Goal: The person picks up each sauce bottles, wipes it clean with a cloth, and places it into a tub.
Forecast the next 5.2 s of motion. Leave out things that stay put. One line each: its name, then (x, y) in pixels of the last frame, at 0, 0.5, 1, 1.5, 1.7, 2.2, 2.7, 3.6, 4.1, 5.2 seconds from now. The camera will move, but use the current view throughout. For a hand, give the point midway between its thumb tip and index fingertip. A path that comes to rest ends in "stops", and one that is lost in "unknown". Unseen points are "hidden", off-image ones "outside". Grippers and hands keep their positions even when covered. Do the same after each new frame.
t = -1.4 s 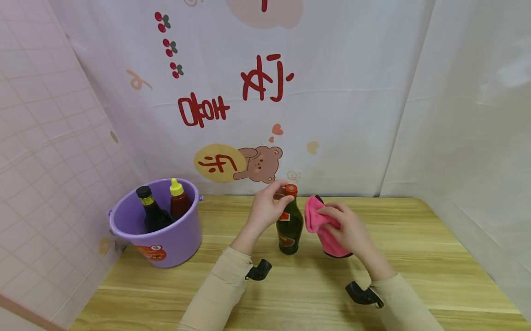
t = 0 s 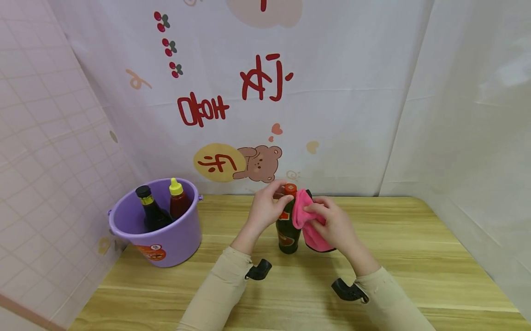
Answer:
pink cloth: (312, 223) (314, 232) (317, 241) (317, 248) (316, 249) (314, 253) (313, 255) (325, 245) (331, 227) (311, 211)
right hand: (307, 217) (310, 227) (313, 234) (312, 241) (311, 242) (308, 248) (308, 248) (322, 236) (328, 216) (307, 201)

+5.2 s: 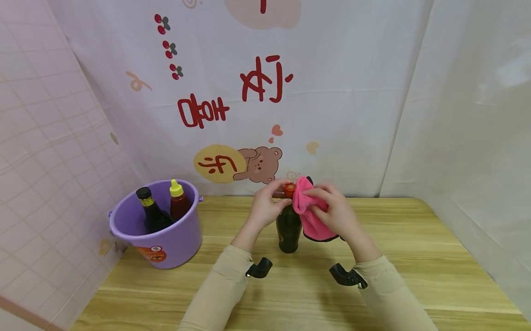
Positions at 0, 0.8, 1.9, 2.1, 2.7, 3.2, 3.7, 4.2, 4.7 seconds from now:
pink cloth: (311, 212) (313, 226) (318, 243) (318, 246) (316, 252) (313, 254) (321, 253) (326, 230) (315, 217)
right hand: (308, 202) (308, 216) (313, 233) (312, 237) (309, 244) (308, 249) (314, 244) (322, 219) (312, 206)

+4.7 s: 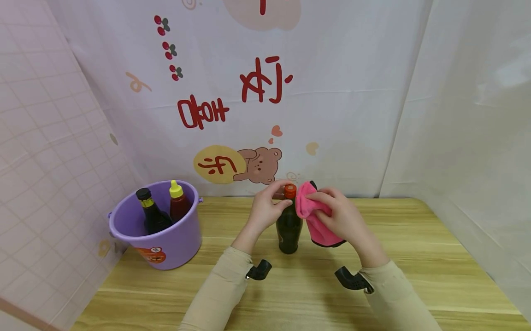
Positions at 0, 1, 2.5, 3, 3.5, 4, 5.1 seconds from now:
pink cloth: (315, 218) (313, 227) (318, 243) (317, 248) (315, 252) (312, 255) (322, 248)
right hand: (312, 207) (306, 218) (314, 233) (312, 237) (311, 243) (308, 249) (319, 240)

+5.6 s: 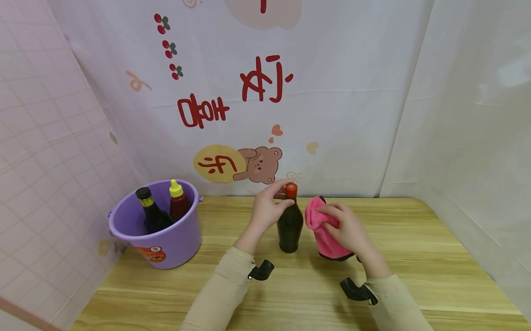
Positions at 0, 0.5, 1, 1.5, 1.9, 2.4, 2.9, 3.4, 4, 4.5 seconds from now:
pink cloth: (325, 231) (312, 213) (312, 224) (314, 232) (316, 239) (316, 245) (315, 250) (314, 254) (315, 254) (327, 235)
right hand: (321, 219) (309, 200) (307, 214) (310, 223) (313, 229) (313, 235) (312, 242) (309, 246) (308, 249) (321, 223)

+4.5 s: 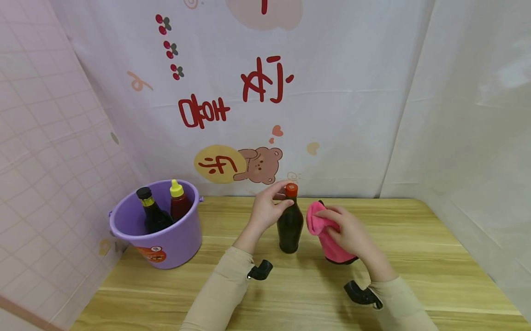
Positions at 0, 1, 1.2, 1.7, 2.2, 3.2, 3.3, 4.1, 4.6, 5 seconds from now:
pink cloth: (327, 235) (311, 227) (313, 229) (316, 238) (316, 246) (314, 254) (314, 255) (319, 255) (330, 242) (325, 224)
right hand: (321, 223) (306, 215) (307, 218) (311, 228) (313, 236) (308, 248) (308, 249) (313, 247) (324, 230) (322, 212)

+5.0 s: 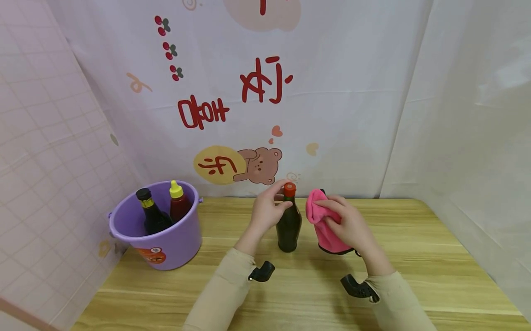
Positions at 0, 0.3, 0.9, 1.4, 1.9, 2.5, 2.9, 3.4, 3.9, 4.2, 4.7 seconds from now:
pink cloth: (325, 224) (313, 212) (312, 223) (316, 236) (317, 242) (316, 246) (314, 252) (316, 253) (325, 226) (316, 214) (313, 219)
right hand: (321, 212) (309, 201) (306, 213) (312, 225) (314, 231) (313, 235) (308, 245) (309, 248) (320, 215) (311, 204) (307, 208)

